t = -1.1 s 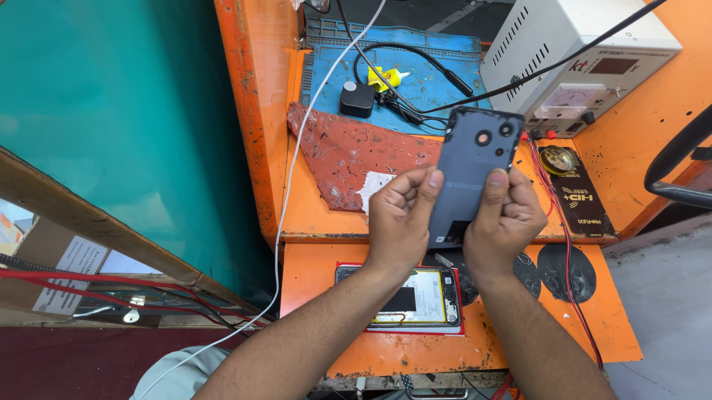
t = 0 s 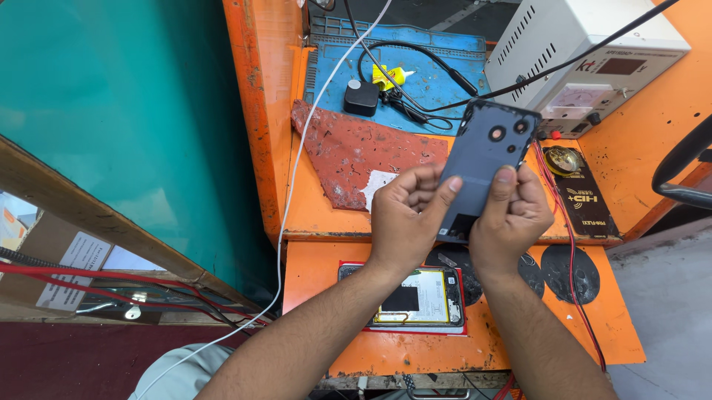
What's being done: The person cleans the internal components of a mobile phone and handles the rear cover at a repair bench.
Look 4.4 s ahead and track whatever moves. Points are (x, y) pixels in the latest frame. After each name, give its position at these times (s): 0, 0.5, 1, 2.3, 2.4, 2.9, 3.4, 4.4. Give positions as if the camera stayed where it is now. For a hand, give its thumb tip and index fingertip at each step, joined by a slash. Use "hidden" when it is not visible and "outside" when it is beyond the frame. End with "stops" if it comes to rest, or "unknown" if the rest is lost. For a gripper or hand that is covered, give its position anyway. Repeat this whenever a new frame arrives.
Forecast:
blue-grey phone rear cover: (484, 172) (484, 172) (461, 180) (438, 192) (436, 194) (453, 185) (422, 202) (421, 199)
left hand: (451, 179)/(445, 164) (442, 175)/(446, 168) (429, 166)/(432, 169) (397, 151)/(417, 170) (393, 149)/(418, 173) (418, 157)/(426, 151) (377, 142)/(403, 169) (378, 136)/(402, 161)
right hand: (508, 170)/(496, 173) (504, 169)/(494, 165) (483, 176)/(479, 165) (459, 186)/(448, 177) (456, 187)/(445, 181) (471, 174)/(462, 164) (442, 195)/(434, 182) (441, 188)/(431, 179)

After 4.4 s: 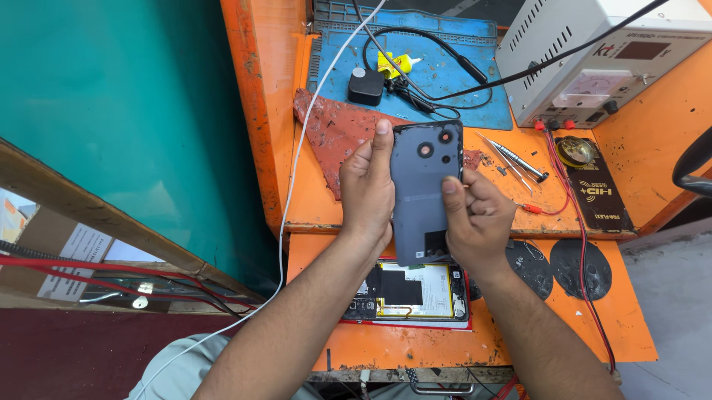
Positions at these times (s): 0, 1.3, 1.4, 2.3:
left hand: (383, 127)/(408, 153) (406, 138)/(411, 125) (404, 136)/(412, 135) (371, 122)/(384, 136)

